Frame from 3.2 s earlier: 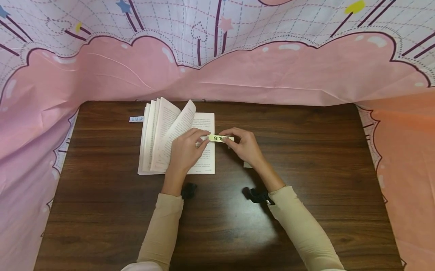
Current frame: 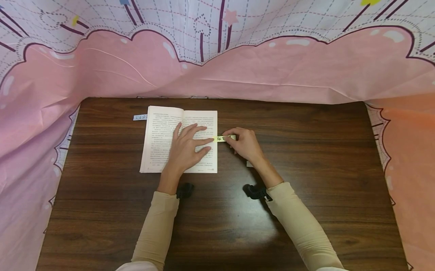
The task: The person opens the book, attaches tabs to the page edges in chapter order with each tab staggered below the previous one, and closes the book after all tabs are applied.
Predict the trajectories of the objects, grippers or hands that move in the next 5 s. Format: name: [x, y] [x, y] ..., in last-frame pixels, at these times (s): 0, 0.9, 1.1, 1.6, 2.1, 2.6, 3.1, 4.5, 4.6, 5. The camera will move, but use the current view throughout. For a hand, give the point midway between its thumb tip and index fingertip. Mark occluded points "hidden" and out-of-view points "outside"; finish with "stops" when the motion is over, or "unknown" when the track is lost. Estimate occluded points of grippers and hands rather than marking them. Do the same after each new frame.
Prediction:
right hand: [226, 137] [222, 137] [222, 137] [222, 136] [222, 136] [221, 138] [221, 139] [229, 144] [229, 146] [223, 152]

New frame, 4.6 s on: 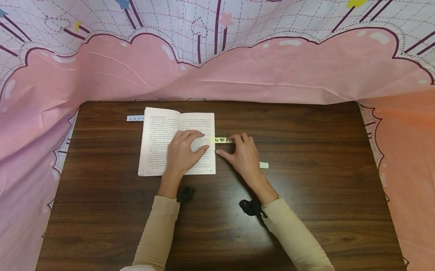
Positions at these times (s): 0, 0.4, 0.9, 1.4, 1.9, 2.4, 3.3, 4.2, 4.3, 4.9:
yellow index tab with handwriting: [222, 140] [222, 140] [222, 140] [222, 140] [222, 140] [222, 140] [218, 133] [217, 135] [212, 135] [188, 132]
right hand: [226, 146] [221, 152] [218, 155] [216, 155] [216, 155] [216, 155] [217, 151] [218, 152] [219, 152] [207, 154]

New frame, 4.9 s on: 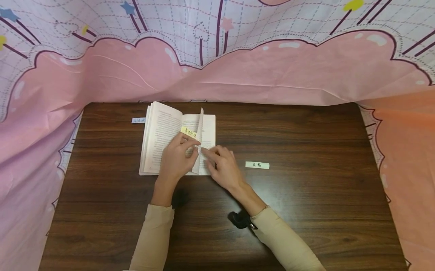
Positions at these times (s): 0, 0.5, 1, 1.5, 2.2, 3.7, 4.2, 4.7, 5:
yellow index tab with handwriting: [190, 132] [177, 131] [155, 134] [137, 134] [139, 137] stops
left hand: [201, 145] [193, 145] [176, 146] [171, 146] [175, 146] [179, 151] [181, 153] stops
right hand: [208, 154] [201, 154] [192, 156] [186, 159] [184, 153] [184, 145] [183, 141] [182, 132] [181, 130]

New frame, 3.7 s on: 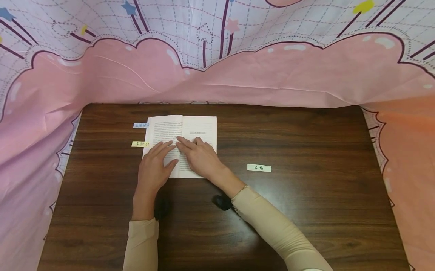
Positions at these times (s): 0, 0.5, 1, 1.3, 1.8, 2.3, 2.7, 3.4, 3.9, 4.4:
left hand: [179, 153] [181, 156] [182, 156] [182, 156] [182, 156] [183, 157] [199, 163] [202, 156] [202, 153] [207, 152]
right hand: [185, 148] [184, 143] [183, 134] [182, 132] [182, 131] [182, 130] [182, 130] [192, 126] [203, 127] [211, 128]

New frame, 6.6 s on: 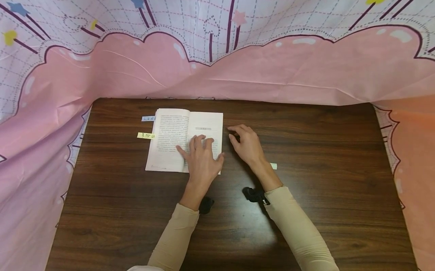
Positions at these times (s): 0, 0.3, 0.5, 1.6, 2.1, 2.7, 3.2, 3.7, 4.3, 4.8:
left hand: [220, 147] [219, 147] [219, 147] [201, 139] [197, 138] [185, 138] [176, 141] [175, 143] [180, 145] [179, 145]
right hand: [232, 132] [232, 132] [232, 132] [212, 136] [208, 139] [202, 141] [198, 143] [195, 141] [193, 143] [192, 135]

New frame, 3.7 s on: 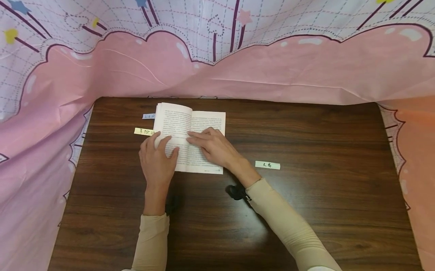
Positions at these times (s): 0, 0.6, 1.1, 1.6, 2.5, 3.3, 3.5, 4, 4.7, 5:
left hand: [177, 143] [182, 145] [181, 145] [182, 145] [187, 146] [187, 150] [186, 151] [184, 151] [185, 151] [185, 148]
right hand: [197, 141] [195, 143] [195, 135] [195, 133] [194, 128] [189, 125] [188, 125] [188, 124] [193, 126] [201, 129]

